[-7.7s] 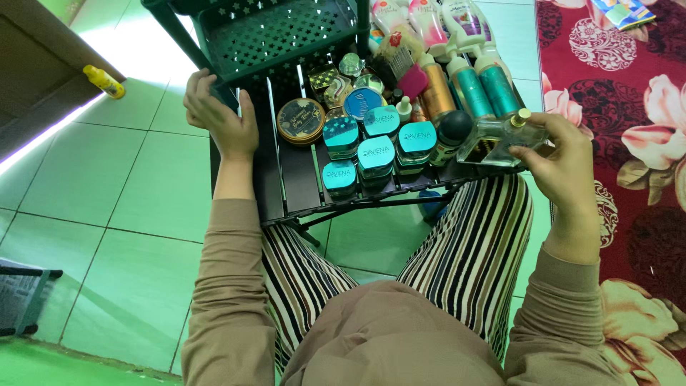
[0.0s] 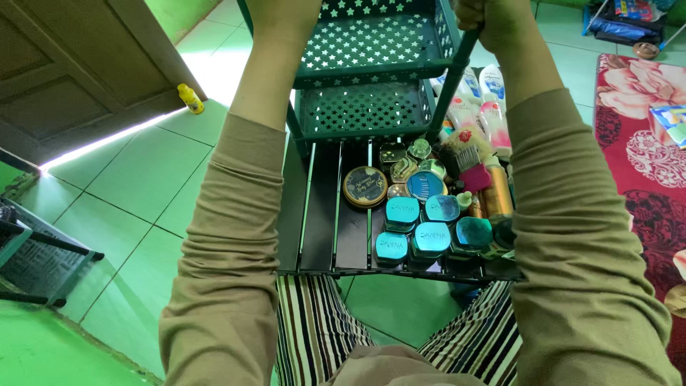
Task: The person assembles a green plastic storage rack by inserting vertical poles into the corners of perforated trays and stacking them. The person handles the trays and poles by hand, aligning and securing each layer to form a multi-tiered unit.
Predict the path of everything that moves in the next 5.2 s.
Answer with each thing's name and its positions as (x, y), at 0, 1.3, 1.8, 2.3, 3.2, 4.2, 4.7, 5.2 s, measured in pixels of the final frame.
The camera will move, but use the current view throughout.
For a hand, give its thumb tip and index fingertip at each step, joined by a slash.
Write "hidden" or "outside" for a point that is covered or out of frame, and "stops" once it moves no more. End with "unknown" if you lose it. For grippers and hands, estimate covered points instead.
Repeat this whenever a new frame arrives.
green plastic pole: (469, 27) hidden hidden (380, 56) (328, 205) (336, 210) stops

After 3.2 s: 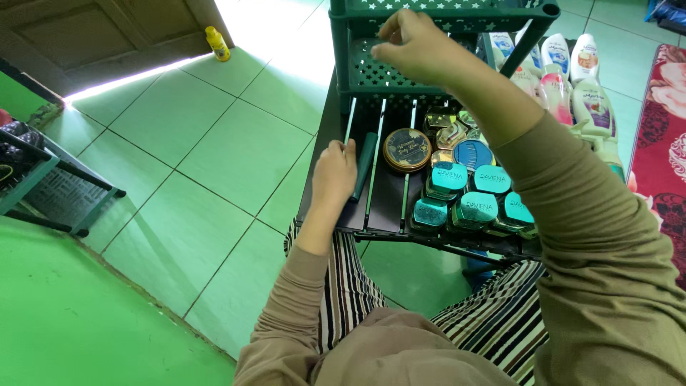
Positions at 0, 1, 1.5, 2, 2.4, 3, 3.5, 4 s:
left hand: (352, 140)/(344, 149) (353, 56)/(317, 32) (356, 26)/(341, 25) (349, 30)/(341, 31) (349, 30)/(340, 31) (363, 36)/(348, 32) (360, 32)/(342, 29) (361, 25)/(343, 30)

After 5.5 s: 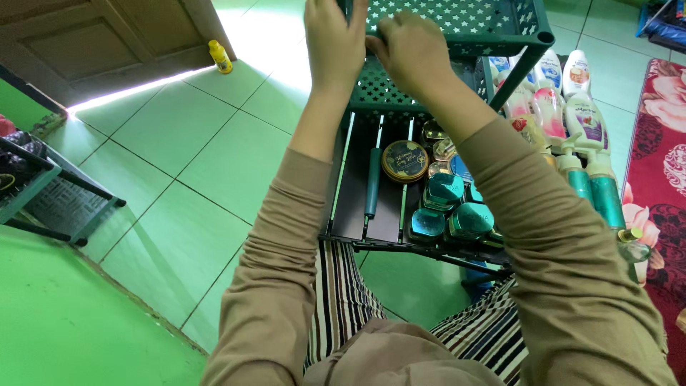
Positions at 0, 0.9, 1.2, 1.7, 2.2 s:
green plastic pole: (346, 11) (322, 11) (326, 14) (319, 17) (325, 16)
left hand: (358, 2)/outside outside (335, 6)/outside outside/(335, 16) (319, 19)/(330, 29)

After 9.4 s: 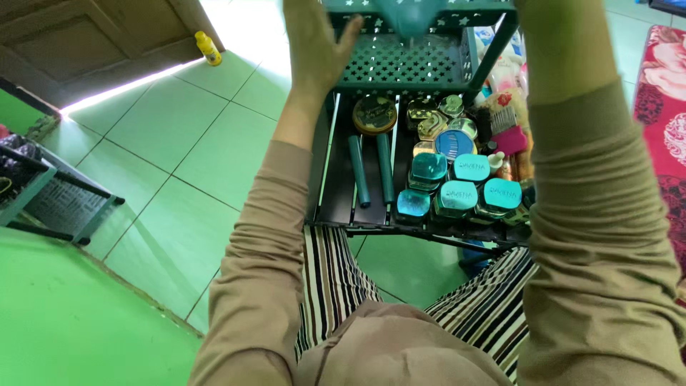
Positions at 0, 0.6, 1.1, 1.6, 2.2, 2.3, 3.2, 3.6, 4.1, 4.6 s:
green star-perforated plastic tray: hidden (341, 128) (443, 137) (458, 98) (468, 86) (482, 83) (446, 153) (393, 155) (374, 168) (409, 185)
green plastic pole: hidden hidden (349, 217) (339, 168) (332, 186) (344, 161) hidden hidden hidden hidden
green plastic pole: hidden hidden hidden hidden hidden hidden (274, 39) (259, 62) (247, 93) (265, 150)
left hand: (358, 16)/outside (258, 143)/(248, 145) (357, 228)/(347, 224) (359, 186)/(348, 170) (353, 209)/(345, 212) (347, 177)/(352, 167) (315, 64)/(253, 36) (283, 67)/(280, 87) (270, 97)/(261, 95) (269, 159)/(267, 163)

